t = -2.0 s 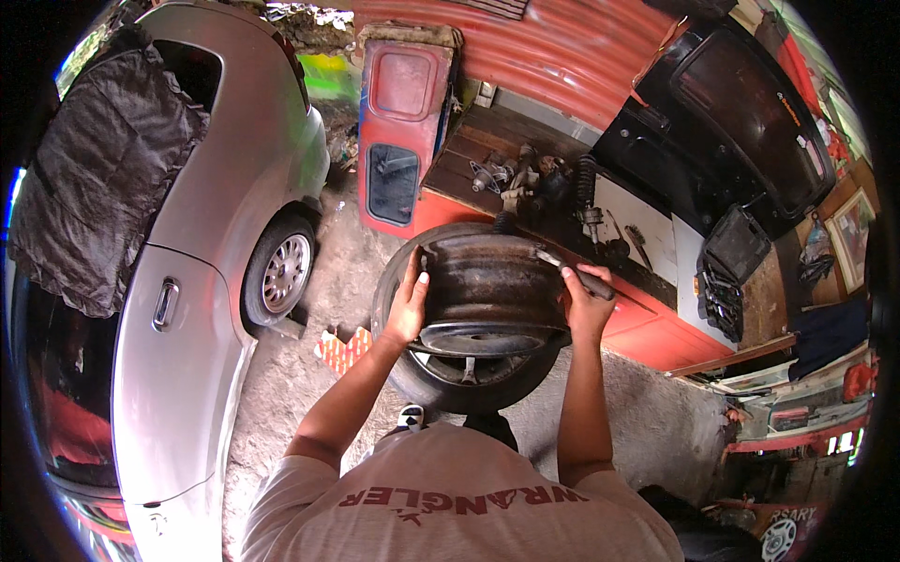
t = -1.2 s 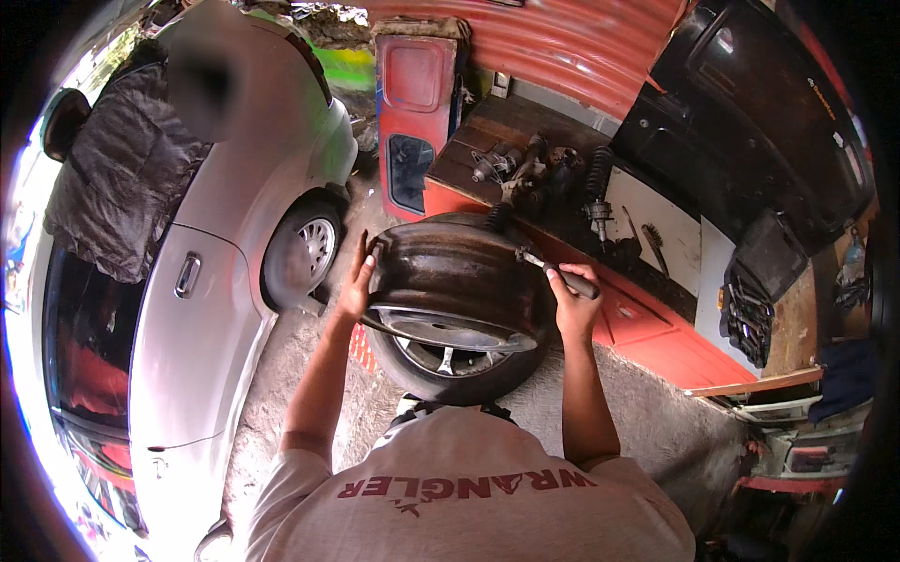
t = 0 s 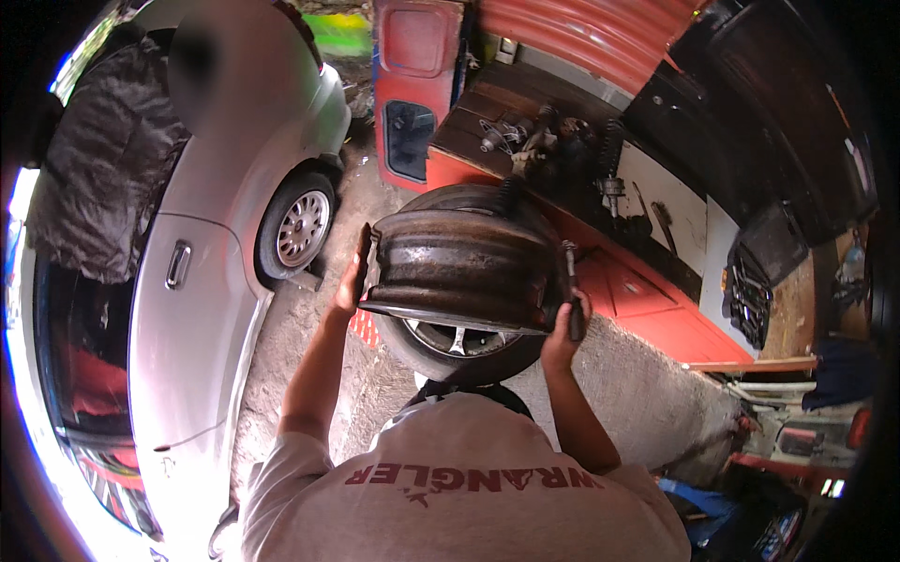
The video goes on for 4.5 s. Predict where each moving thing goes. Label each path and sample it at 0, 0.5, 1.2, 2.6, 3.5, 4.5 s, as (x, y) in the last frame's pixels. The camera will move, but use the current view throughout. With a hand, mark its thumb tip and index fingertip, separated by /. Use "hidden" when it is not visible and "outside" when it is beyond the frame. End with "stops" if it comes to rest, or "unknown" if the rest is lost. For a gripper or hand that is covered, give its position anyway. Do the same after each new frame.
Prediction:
black-handled wire brush: (574, 292) (588, 273) (578, 226) (536, 246) (572, 243) (531, 212)
left hand: (360, 253)/(368, 229) (378, 268)/(373, 241) (396, 303)/(369, 277) (400, 305)/(375, 280) (405, 300)/(372, 275) (388, 295)/(370, 269)
right hand: (568, 304)/(575, 288) (581, 275)/(588, 262) (575, 226)/(571, 214) (532, 239)/(534, 239) (573, 230)/(572, 234) (523, 213)/(521, 206)

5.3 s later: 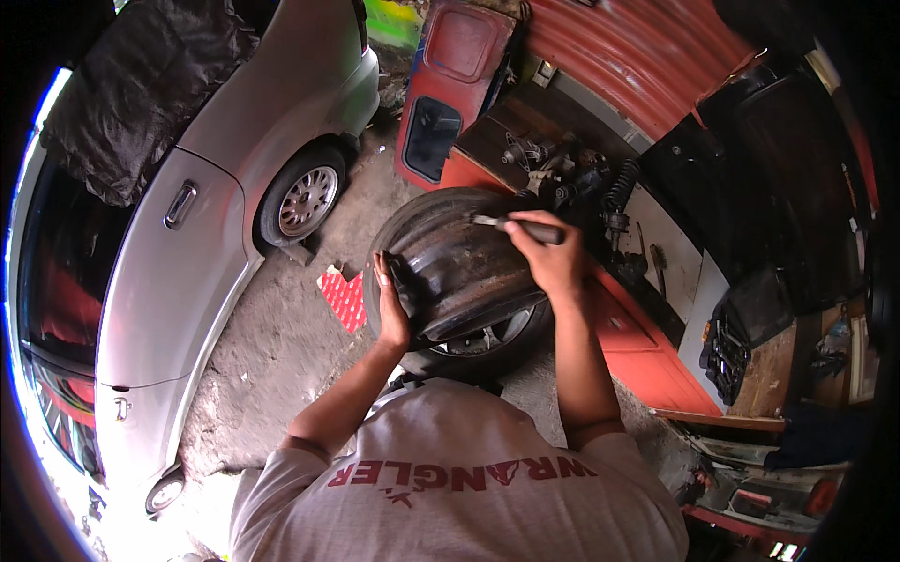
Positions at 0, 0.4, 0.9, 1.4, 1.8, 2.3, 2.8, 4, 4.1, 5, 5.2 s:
rusty black steel wheel rim: (465, 274) (462, 277) (473, 272) (477, 268) (486, 270) (482, 271) (476, 264) (497, 280) (495, 280) (501, 287) (505, 289)
black-handled wire brush: (517, 226) (508, 233) (564, 224) (570, 228) (583, 294) (586, 314) (585, 301) (589, 291) (586, 288) (590, 299) (594, 307)
right hand: (508, 228)/(509, 221) (494, 236)/(497, 228) (563, 227)/(566, 219) (562, 230)/(567, 218) (570, 288)/(580, 280) (581, 305)/(590, 304) (584, 295)/(591, 290) (564, 301)/(582, 284) (562, 301)/(580, 283) (568, 308)/(586, 292) (577, 311)/(592, 295)

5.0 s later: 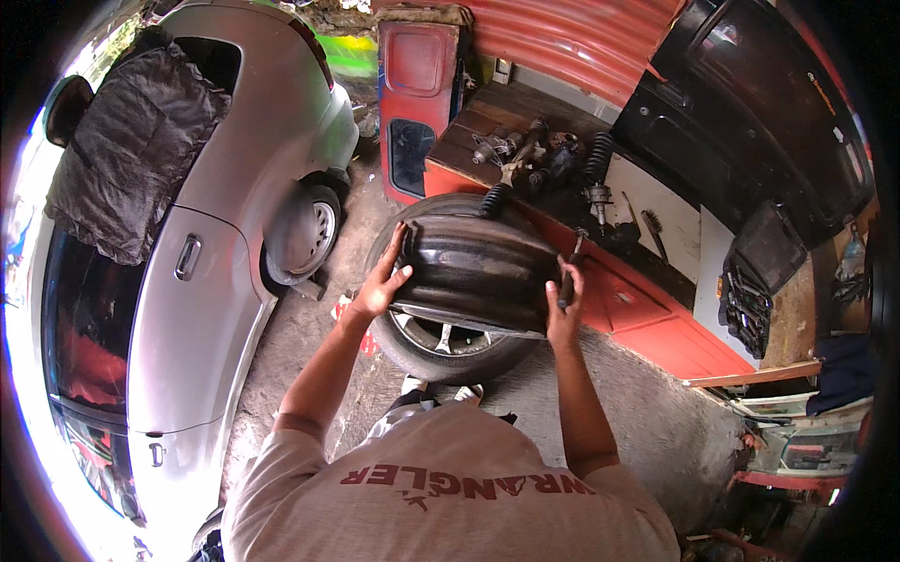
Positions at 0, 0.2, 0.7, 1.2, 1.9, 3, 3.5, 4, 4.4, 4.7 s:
black-handled wire brush: (571, 270) (577, 276) (588, 295) (541, 291) (579, 311) (533, 312) (586, 321) (559, 309) (549, 305) (575, 318)
left hand: (414, 268)/(401, 224) (414, 268)/(403, 226) (414, 272)/(414, 229) (415, 269)/(411, 226) (410, 271)/(414, 229) (406, 269)/(415, 236) (408, 265)/(412, 229) (394, 254)/(398, 224) (414, 266)/(415, 229) (421, 270)/(421, 231)
right hand: (550, 283)/(565, 263) (560, 283)/(573, 265) (600, 303)/(600, 292) (552, 290)/(551, 284) (584, 306)/(580, 301) (540, 309)/(536, 306) (586, 312)/(579, 310) (571, 307)/(564, 302) (562, 305)/(553, 301) (576, 311)/(568, 308)

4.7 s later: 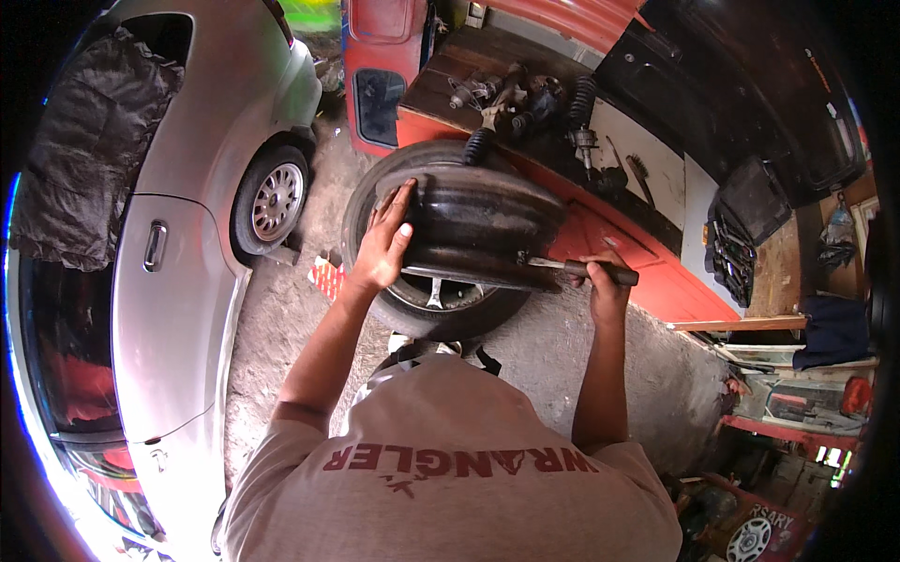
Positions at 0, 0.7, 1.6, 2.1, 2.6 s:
black-handled wire brush: (578, 268) (569, 276) (545, 281) (517, 273) (539, 284)
right hand: (579, 261)/(570, 258) (571, 275)/(565, 266) (540, 285)/(539, 271) (526, 287)/(523, 270) (536, 297)/(530, 280)

